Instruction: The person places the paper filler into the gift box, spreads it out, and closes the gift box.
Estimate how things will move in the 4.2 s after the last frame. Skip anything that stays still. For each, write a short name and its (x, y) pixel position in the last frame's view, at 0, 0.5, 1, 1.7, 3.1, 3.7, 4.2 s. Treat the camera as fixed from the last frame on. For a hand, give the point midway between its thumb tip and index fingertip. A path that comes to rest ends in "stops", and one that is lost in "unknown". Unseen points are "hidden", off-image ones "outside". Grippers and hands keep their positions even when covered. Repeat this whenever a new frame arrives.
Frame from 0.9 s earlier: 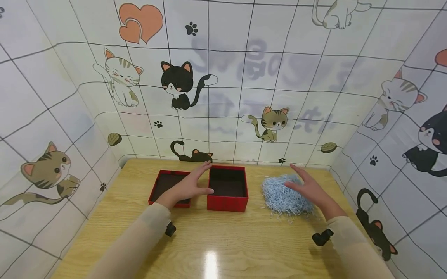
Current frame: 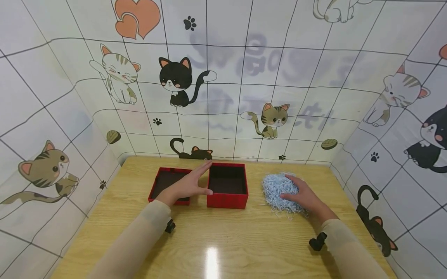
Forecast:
light blue shredded paper filler: (284, 193) (284, 193) (284, 192) (282, 180) (278, 168) (263, 165) (246, 169)
right hand: (286, 185) (286, 186) (290, 184) (291, 172) (286, 157) (270, 156) (253, 158)

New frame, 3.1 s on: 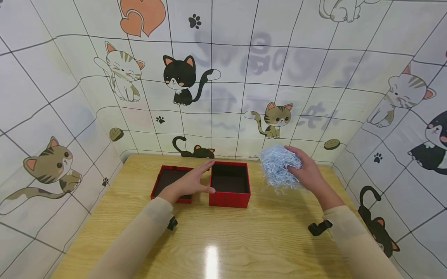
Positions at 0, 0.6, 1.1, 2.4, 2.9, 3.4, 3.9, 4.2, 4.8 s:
light blue shredded paper filler: (281, 167) (266, 165) (249, 168) (228, 179) (225, 181) (222, 183) (221, 182) (228, 181) (231, 179)
right hand: (289, 157) (273, 155) (256, 157) (230, 173) (227, 180) (223, 183) (221, 182) (222, 177) (241, 165)

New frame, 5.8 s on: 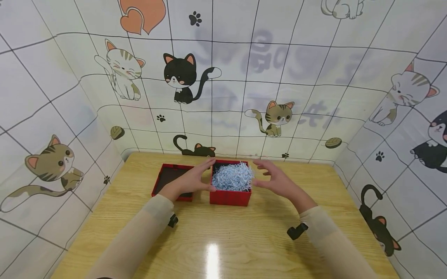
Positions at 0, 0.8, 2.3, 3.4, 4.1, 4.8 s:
light blue shredded paper filler: (233, 177) (232, 177) (222, 179) stops
right hand: (256, 172) (249, 177) (223, 181) (221, 175) (222, 178) (219, 178)

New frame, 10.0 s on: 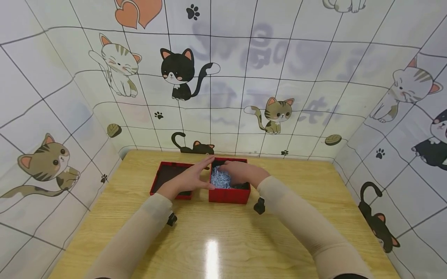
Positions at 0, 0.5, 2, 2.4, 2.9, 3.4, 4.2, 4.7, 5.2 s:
right hand: (226, 178) (221, 170) (229, 171) (227, 176) (225, 178) (231, 176) (228, 174) (235, 164) (236, 164)

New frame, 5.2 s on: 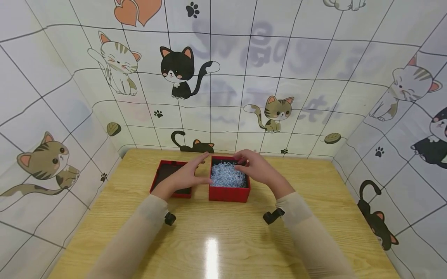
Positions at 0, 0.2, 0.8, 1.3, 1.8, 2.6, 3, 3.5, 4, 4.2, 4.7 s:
left hand: (213, 166) (208, 166) (186, 166) (169, 169) (162, 174) (161, 179) (162, 181) (161, 183) (160, 181) stops
right hand: (236, 163) (231, 165) (206, 171) (185, 180) (180, 184) (188, 182) (189, 184) (190, 185) (188, 183) stops

